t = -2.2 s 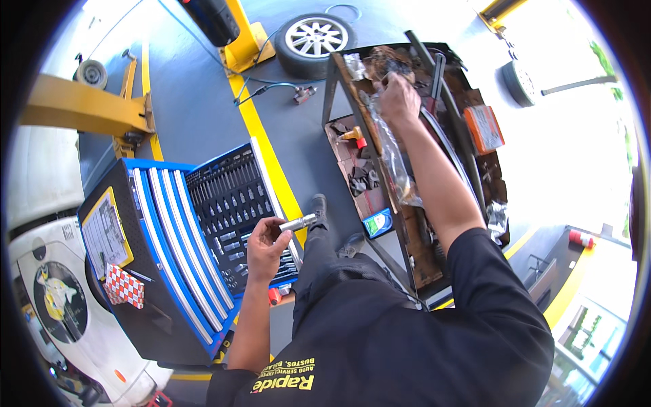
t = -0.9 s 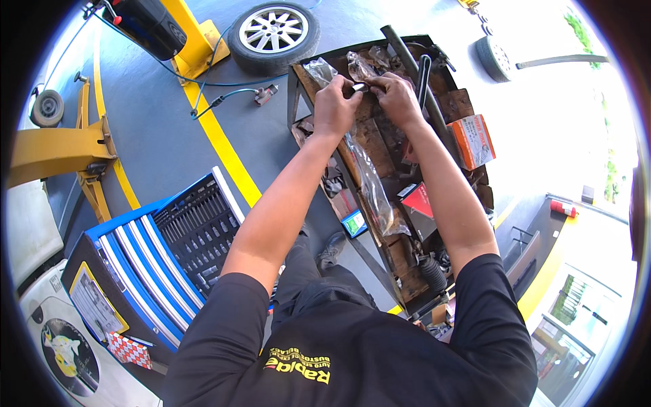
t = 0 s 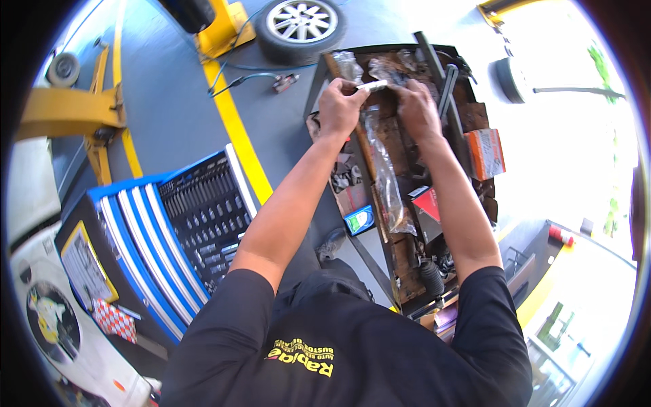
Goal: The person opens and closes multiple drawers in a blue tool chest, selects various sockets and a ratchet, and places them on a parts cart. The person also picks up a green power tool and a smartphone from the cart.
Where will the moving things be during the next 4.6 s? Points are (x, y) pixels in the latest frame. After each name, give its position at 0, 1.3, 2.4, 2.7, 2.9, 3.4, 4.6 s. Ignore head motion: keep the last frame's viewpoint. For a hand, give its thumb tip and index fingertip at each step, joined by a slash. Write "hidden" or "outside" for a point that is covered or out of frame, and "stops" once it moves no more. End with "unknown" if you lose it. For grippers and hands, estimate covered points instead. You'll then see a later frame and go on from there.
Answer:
chrome deep socket: (372, 86) (226, 239) hidden hidden hidden hidden (230, 266)
greasy brown rag: (395, 69) (399, 92) stops
left hand: (365, 89)/(356, 89) (223, 238)/(219, 235) (224, 241)/(217, 246) (231, 249)/(227, 255) (238, 249)/(235, 252) (250, 255)/(247, 251) (247, 301)/(245, 295)
right hand: (404, 98)/(395, 89) (365, 228)/(358, 216) (366, 244)/(360, 231) (372, 266)/(370, 254) (388, 279)/(386, 268) (437, 293)/(437, 285) (447, 230)/(442, 224)

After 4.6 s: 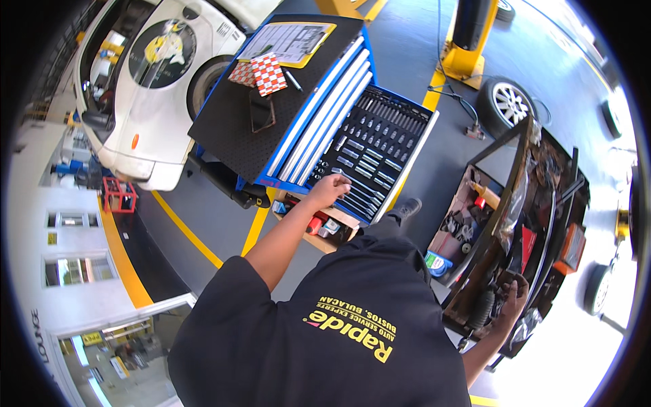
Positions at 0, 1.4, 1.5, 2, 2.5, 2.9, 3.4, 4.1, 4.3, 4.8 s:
slim chrome deep socket: hidden hidden hidden hidden (563, 230) (563, 230) (563, 230) (504, 183) (481, 169) (418, 138)
orange and white parts box: (571, 248) (571, 248) (568, 253) (564, 256) (564, 259) (567, 258) (561, 265) stops
blue drawer of sockets and wrenches: (374, 153) (374, 153) (374, 153) (374, 153) (374, 153) (374, 153) (374, 153) (364, 137) (359, 146) (363, 158)
left hand: (348, 187)/(349, 185) (362, 126)/(361, 129) (354, 128)/(352, 130) (381, 112)/(375, 112) (407, 110)/(403, 111) (403, 110)/(397, 110) (390, 120)/(384, 121) (353, 175)/(350, 177) (342, 194)/(340, 196) (352, 198)/(353, 205)
right hand: (517, 280)/(515, 276) (561, 263)/(561, 263) (566, 268)/(569, 277) (562, 264)/(578, 271) (558, 266)/(575, 277) (560, 263)/(578, 274) (554, 275)/(573, 276) (554, 250)/(552, 247) (578, 246)/(580, 248) (431, 134)/(433, 139)

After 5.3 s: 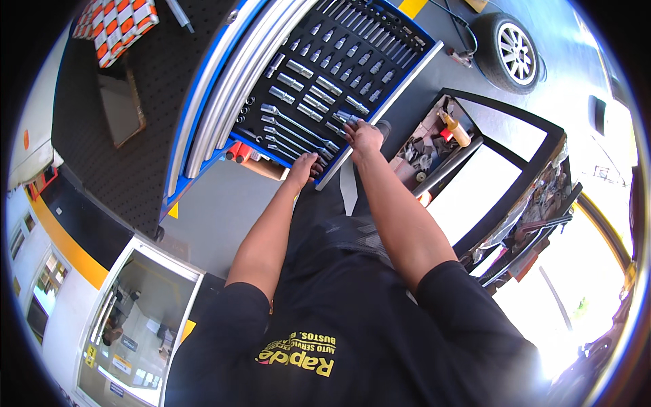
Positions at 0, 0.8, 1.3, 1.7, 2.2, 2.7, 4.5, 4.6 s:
short chrome bit socket: (436, 281) (436, 281) (436, 281) (435, 280) (434, 279) (437, 117) (287, 44) (285, 44)
blue drawer of sockets and wrenches: (331, 86) (323, 73) stops
left hand: (315, 153)/(318, 160) (314, 159)/(308, 164) (313, 92)/(307, 98) (312, 96)/(307, 103) (319, 100)/(313, 108) (341, 119)/(331, 125) (344, 110)/(339, 126) (344, 109)/(339, 127)
right hand: (359, 119)/(356, 121) (338, 124)/(337, 126) (397, 189)/(388, 188) (408, 282)/(418, 273) (443, 291)/(448, 288) (461, 128)/(457, 117) (286, 44)/(295, 43) (289, 37)/(303, 41)

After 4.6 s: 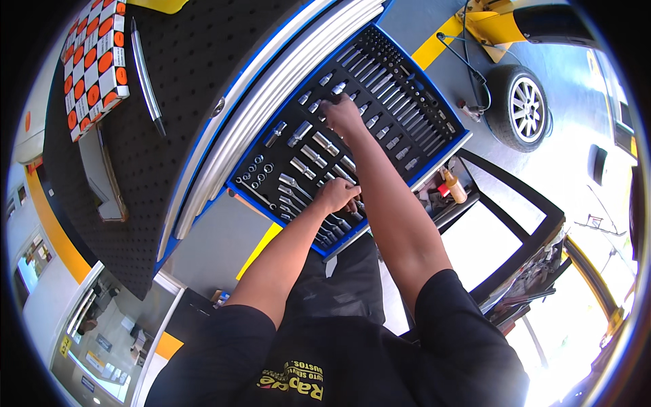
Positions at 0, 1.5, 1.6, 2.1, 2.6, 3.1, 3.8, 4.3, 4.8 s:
blue drawer of sockets and wrenches: (346, 137) (336, 141) (333, 139) (334, 106) stops
deep blue drawer with carton and cables: hidden hidden hidden (299, 90) (292, 83) (296, 94) (325, 129) (326, 126) (311, 111)
left hand: (362, 186)/(353, 200) (355, 232)/(351, 227) (351, 225)/(348, 221) (281, 152)/(279, 146) (264, 151)/(267, 138) (280, 157)/(279, 151) (343, 207)/(343, 204) (341, 206)/(341, 203) (310, 176)/(311, 170)
right hand: (321, 101)/(332, 104) (366, 146)/(342, 158) (361, 143)/(337, 154) (373, 193)/(360, 194) (362, 217)/(349, 217) (363, 225)/(347, 227) (372, 224)/(357, 226) (376, 220)/(361, 222) (373, 215)/(357, 217)

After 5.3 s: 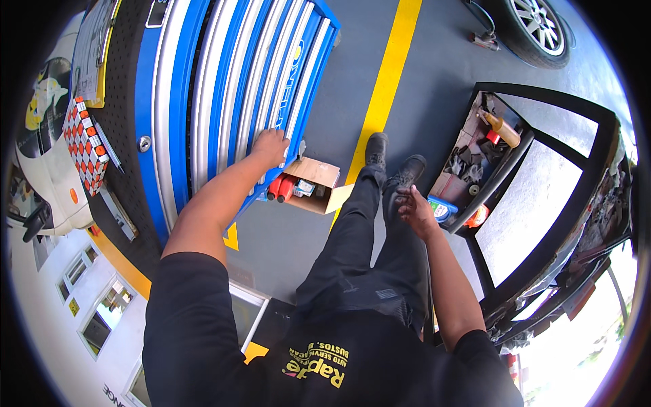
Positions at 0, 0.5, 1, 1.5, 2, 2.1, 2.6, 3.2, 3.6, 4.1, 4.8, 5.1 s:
blue drawer of sockets and wrenches: (279, 86) (280, 81) (311, 106) (331, 121) (342, 125) (344, 126) (349, 126) (323, 111) (301, 84) (284, 91) stops
blue drawer of hammers and screwdrivers: (262, 86) (262, 86) (262, 86) (262, 86) (262, 86) (262, 86) (262, 86) (262, 86) (262, 86) (280, 88) (334, 127) (348, 141)
left hand: (283, 158)/(281, 145) (290, 169)/(288, 147) (365, 194)/(359, 178) (413, 197)/(411, 192) (423, 200)/(422, 194) (426, 200)/(423, 196) (423, 182)/(418, 178) (374, 176)/(368, 164) (292, 175)/(290, 163) (280, 187)/(276, 165) (410, 218)/(409, 209) (439, 235)/(438, 229)
right hand: (413, 186)/(398, 191) (415, 194)/(400, 198) (414, 181)/(399, 186) (424, 191)/(412, 198) (421, 195)/(414, 194) (422, 197)/(415, 196) (426, 195)/(417, 199) (430, 193)/(417, 200) (429, 194)/(416, 199) (438, 201)/(425, 205) (432, 196)/(421, 203) (429, 216)/(425, 211)

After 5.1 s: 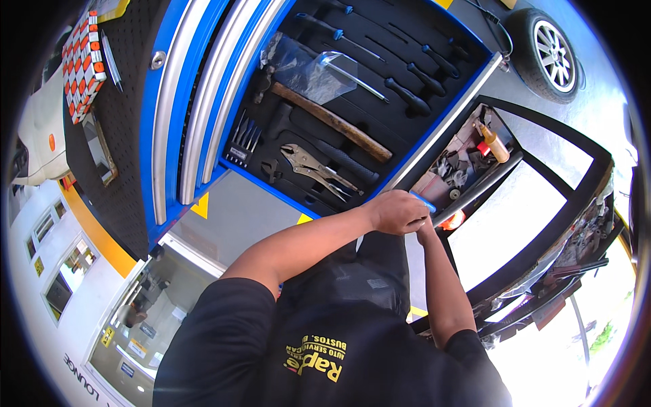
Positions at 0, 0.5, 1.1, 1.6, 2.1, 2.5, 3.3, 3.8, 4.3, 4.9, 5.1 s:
blue drawer of hammers and screwdrivers: (351, 107) (355, 119) (314, 108) (280, 62) (268, 48) (271, 50) hidden hidden hidden hidden hidden
blue drawer of pliers: (232, 81) (232, 81) (232, 81) (232, 81) (232, 81) (255, 43) (317, 89) (336, 99) (347, 109) (290, 58) (282, 39)
left hand: (419, 223)/(419, 216) (426, 222)/(427, 215) (381, 178)/(379, 173) (299, 123)/(298, 117) (256, 152)/(252, 121) (246, 155)/(243, 125) (402, 196)/(400, 189) (432, 227)/(433, 217) (434, 215)/(440, 206) (322, 154)/(323, 143) (267, 138)/(265, 124)
right hand: (408, 205)/(404, 200) (409, 208)/(409, 199) (418, 192)/(408, 199) (416, 188)/(406, 195) (414, 189)/(403, 196) (414, 192)/(403, 200) (415, 187)/(404, 195) (418, 189)/(408, 193) (419, 191)/(409, 195) (426, 176)/(412, 182) (435, 173)/(418, 176)

